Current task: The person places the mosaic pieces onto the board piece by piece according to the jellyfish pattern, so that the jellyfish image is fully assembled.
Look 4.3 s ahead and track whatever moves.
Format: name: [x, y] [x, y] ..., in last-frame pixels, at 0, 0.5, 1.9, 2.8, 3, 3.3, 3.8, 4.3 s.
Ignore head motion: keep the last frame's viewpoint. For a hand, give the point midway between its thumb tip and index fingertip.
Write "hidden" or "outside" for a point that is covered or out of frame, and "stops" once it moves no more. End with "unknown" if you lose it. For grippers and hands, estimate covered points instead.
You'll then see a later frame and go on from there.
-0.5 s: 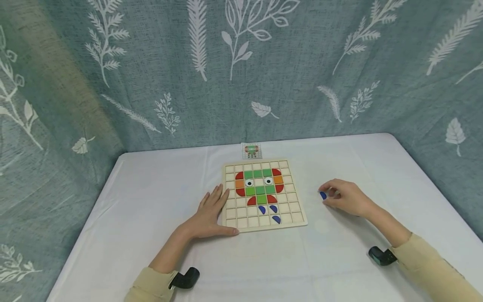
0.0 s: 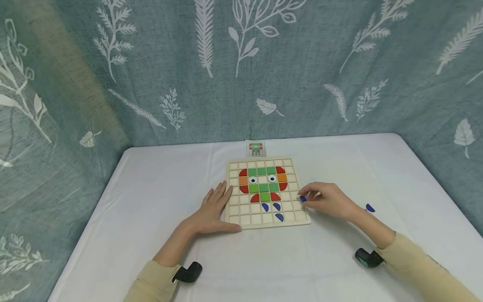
blue semicircle mosaic piece: [303, 199] [270, 215] stops
blue semicircle mosaic piece: [370, 208] [370, 208] [361, 202] [338, 197] [331, 196] [291, 198] [254, 207] [254, 206]
right hand: [290, 199] [257, 215] [344, 200] [321, 195] [314, 195] [278, 198] [241, 208] [242, 206]

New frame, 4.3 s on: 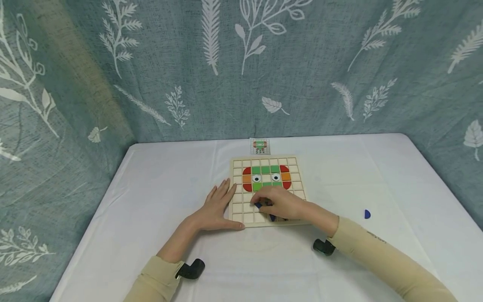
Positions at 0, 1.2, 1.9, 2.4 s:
blue semicircle mosaic piece: [368, 215] [362, 210] [273, 213] hidden
right hand: [245, 205] [343, 207] [260, 211] unknown

